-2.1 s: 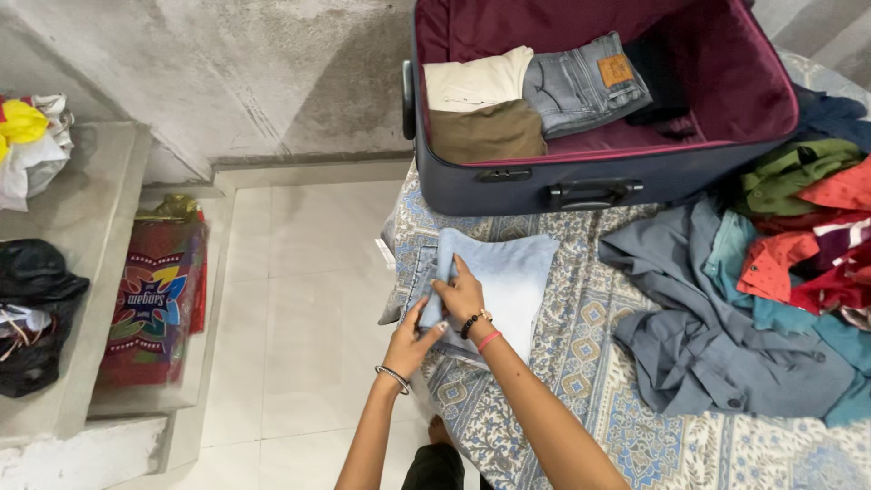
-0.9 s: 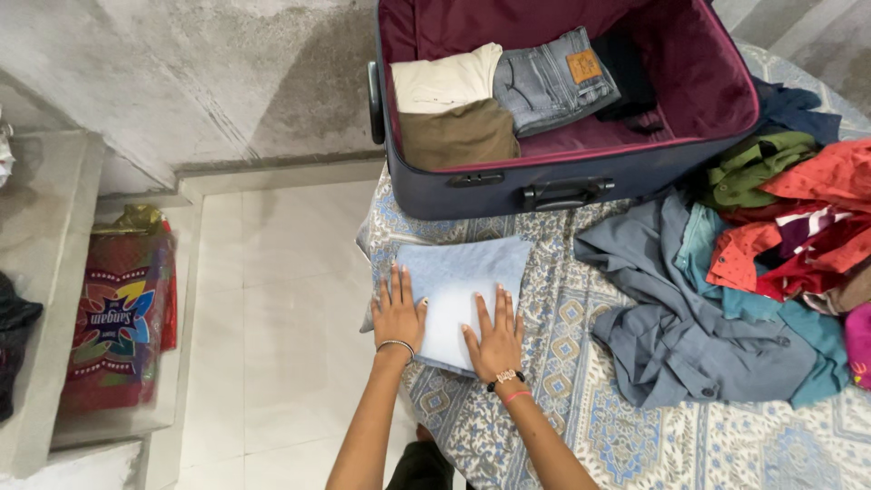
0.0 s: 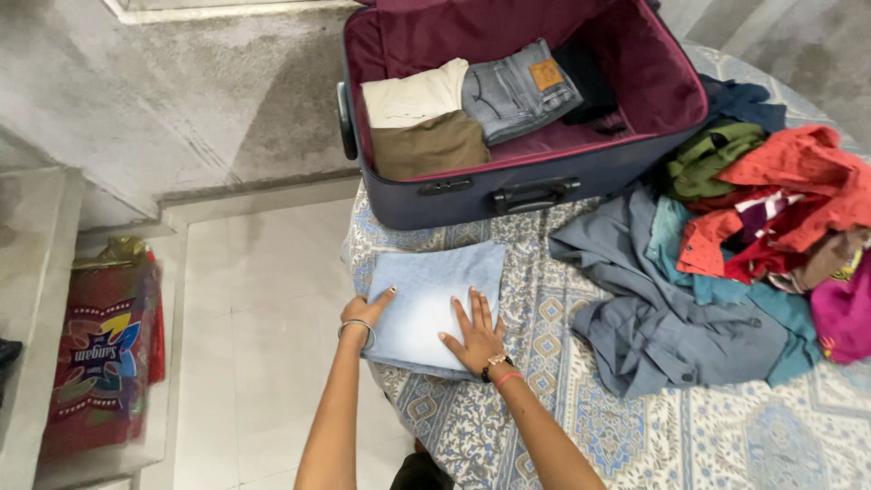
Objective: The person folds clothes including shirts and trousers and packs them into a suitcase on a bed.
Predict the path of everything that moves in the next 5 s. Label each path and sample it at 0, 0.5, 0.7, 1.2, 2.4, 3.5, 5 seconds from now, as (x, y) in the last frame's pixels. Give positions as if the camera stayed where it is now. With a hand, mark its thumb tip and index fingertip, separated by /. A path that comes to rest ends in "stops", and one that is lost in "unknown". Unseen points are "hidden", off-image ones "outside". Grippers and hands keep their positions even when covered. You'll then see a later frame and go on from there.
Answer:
light blue folded jeans: (433, 308) (431, 307) (432, 307) (494, 309) (494, 352) stops
left hand: (395, 292)/(372, 304) (394, 299)/(367, 300) (394, 298)/(382, 306) (468, 308)/(465, 287) (447, 383)/(438, 387) (441, 334)/(424, 338) (422, 348)/(423, 356)
right hand: (442, 337)/(455, 299) (454, 342)/(462, 310) (458, 340)/(470, 309) (545, 302)/(532, 299) (538, 415)/(530, 383) (526, 409)/(515, 389) (523, 404)/(514, 383)

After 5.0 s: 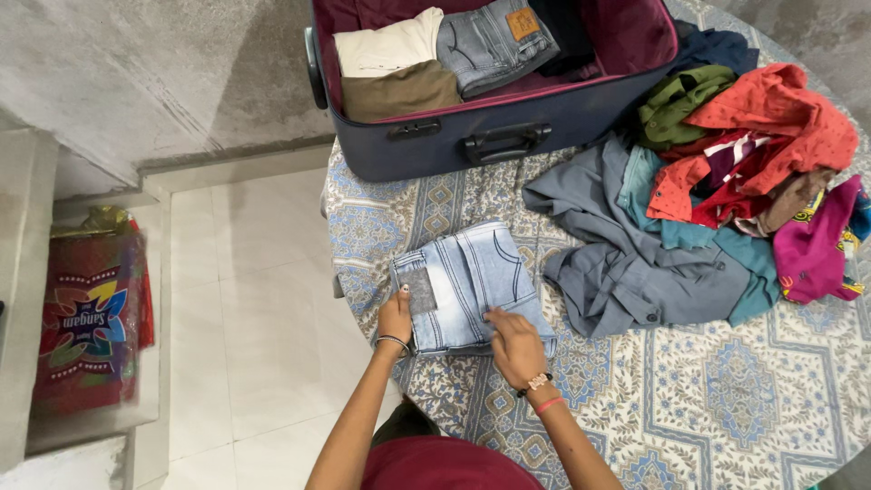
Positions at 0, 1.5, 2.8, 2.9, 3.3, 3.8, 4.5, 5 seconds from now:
light blue folded jeans: (471, 290) (479, 290) (474, 288) (474, 288) (471, 289) (471, 291) (462, 277) (465, 270)
left hand: (404, 289)/(406, 300) (427, 286)/(413, 270) (425, 312)/(406, 308) (425, 318)/(409, 317) (424, 312)/(396, 297) (423, 299)/(408, 299) (408, 270)/(384, 250) (434, 231)/(426, 212)
right hand: (497, 334)/(489, 315) (450, 365)/(431, 327) (450, 349)/(442, 327) (449, 350)/(444, 328) (496, 311)/(505, 284) (523, 283)/(526, 293) (509, 272)/(519, 242) (481, 226)/(490, 202)

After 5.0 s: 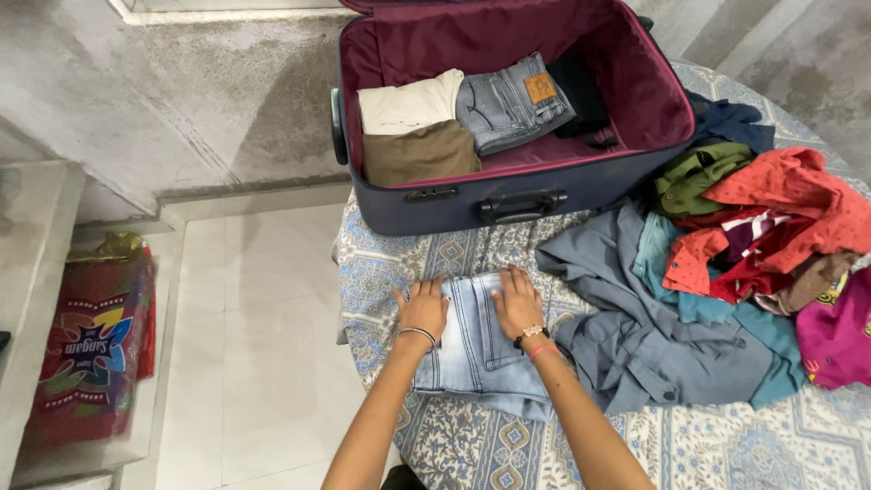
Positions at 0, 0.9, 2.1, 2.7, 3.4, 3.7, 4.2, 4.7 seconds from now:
left hand: (446, 299)/(438, 278) (428, 286)/(423, 289) (484, 337)/(485, 304) (443, 418)/(452, 361) (433, 413)/(446, 367) (421, 395)/(444, 365) (423, 387)/(441, 366) (417, 389)/(434, 363)
right hand: (494, 294)/(503, 269) (495, 289)/(498, 268) (470, 379)/(472, 349) (468, 422)/(470, 374) (511, 404)/(497, 381) (506, 399)/(503, 385) (505, 404)/(501, 390) (534, 413)/(517, 389)

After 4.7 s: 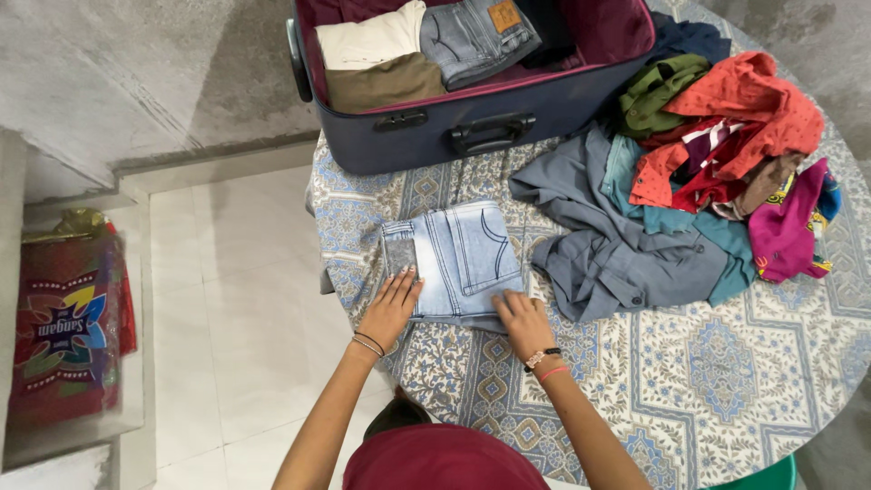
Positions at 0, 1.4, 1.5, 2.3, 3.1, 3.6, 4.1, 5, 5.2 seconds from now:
light blue folded jeans: (453, 263) (456, 262) (455, 262) (452, 259) (452, 264) (454, 273) (481, 197) (507, 52) (505, 79)
left hand: (403, 304)/(418, 279) (399, 314)/(418, 278) (416, 323)/(414, 278) (427, 284)/(392, 250) (427, 291)/(381, 267) (418, 277)/(398, 277) (428, 200)/(410, 177) (459, 62)/(447, 65) (455, 86)/(451, 90)
right hand: (513, 318)/(497, 297) (524, 328)/(531, 295) (521, 331)/(523, 290) (472, 316)/(472, 283) (472, 324)/(475, 289) (504, 267)/(516, 253) (544, 207)/(540, 200) (548, 37)/(556, 32) (546, 65)/(556, 61)

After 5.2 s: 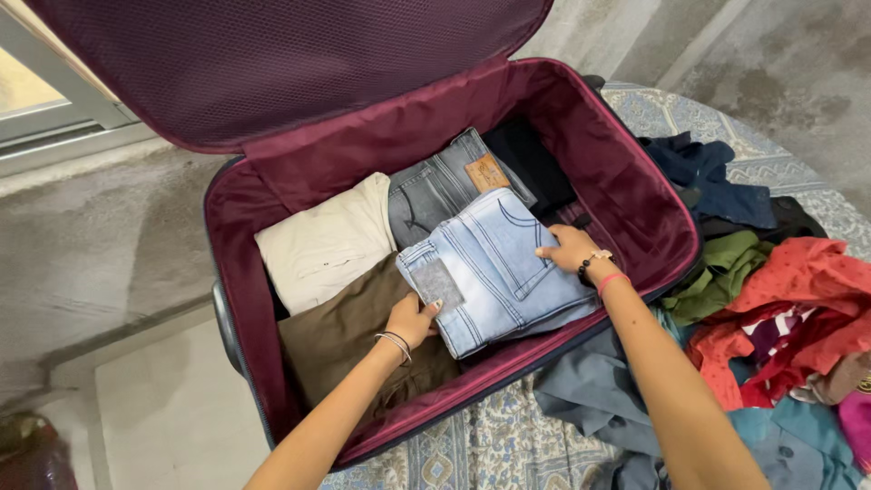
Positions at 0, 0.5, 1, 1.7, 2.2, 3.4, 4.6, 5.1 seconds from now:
light blue folded jeans: (493, 272) (485, 286) (476, 289) (469, 273) stops
grey-blue button shirt: (599, 402) (599, 402) (599, 402) (599, 402) (599, 402) (599, 402) (684, 477) (672, 489)
teal garment: (776, 442) (776, 442) (776, 442) (776, 442) (776, 442) (776, 442) (776, 442) (752, 427)
left hand: (438, 303)/(432, 299) (436, 320)/(434, 319) (428, 323)/(391, 286) (467, 315)/(446, 263) (556, 462)/(545, 397) outside outside outside
right hand: (537, 251)/(545, 237) (533, 282)/(548, 268) (523, 278)/(526, 232) (492, 297)/(484, 240) (552, 451)/(552, 385) outside outside (726, 438)/(703, 420)

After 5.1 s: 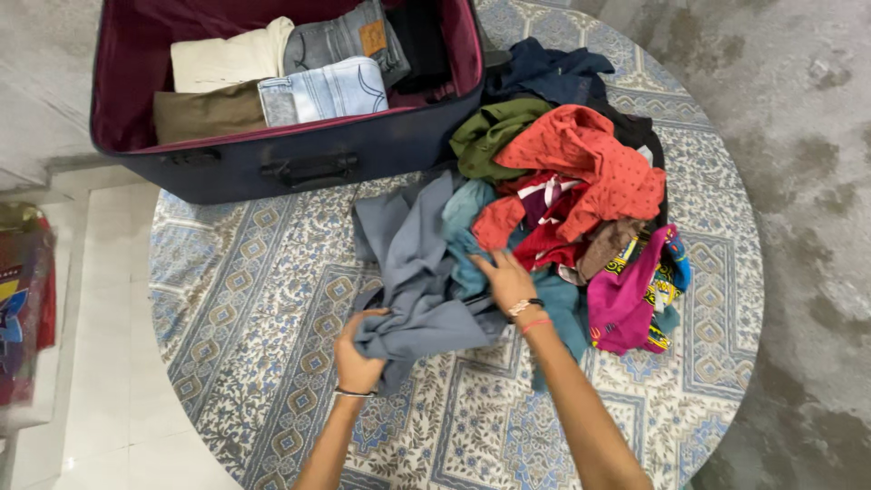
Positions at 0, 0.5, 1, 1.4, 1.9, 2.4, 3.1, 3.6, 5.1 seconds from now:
grey-blue button shirt: (415, 286) (379, 292) (380, 288) (379, 313) (421, 356) (449, 383) (450, 389) (440, 384) (385, 383)
teal garment: (524, 279) (526, 285) (541, 294) stops
coral red patterned shirt: (588, 161) (574, 170) (571, 177) stops
left hand: (390, 336)/(385, 314) (308, 357)/(299, 342) (321, 351)/(308, 330) (316, 366)/(293, 340) (384, 389)/(368, 362) (310, 399)/(329, 365) (274, 417)/(279, 394) (304, 408)/(304, 376) (233, 395)/(231, 371)
right hand: (494, 278)/(480, 260) (530, 261)/(536, 258) (428, 232)/(393, 215) (432, 305)/(417, 292) (499, 391)/(486, 368) (511, 434)/(502, 414) (390, 371)/(401, 358) (373, 383)/(389, 382) (316, 350)/(313, 332)

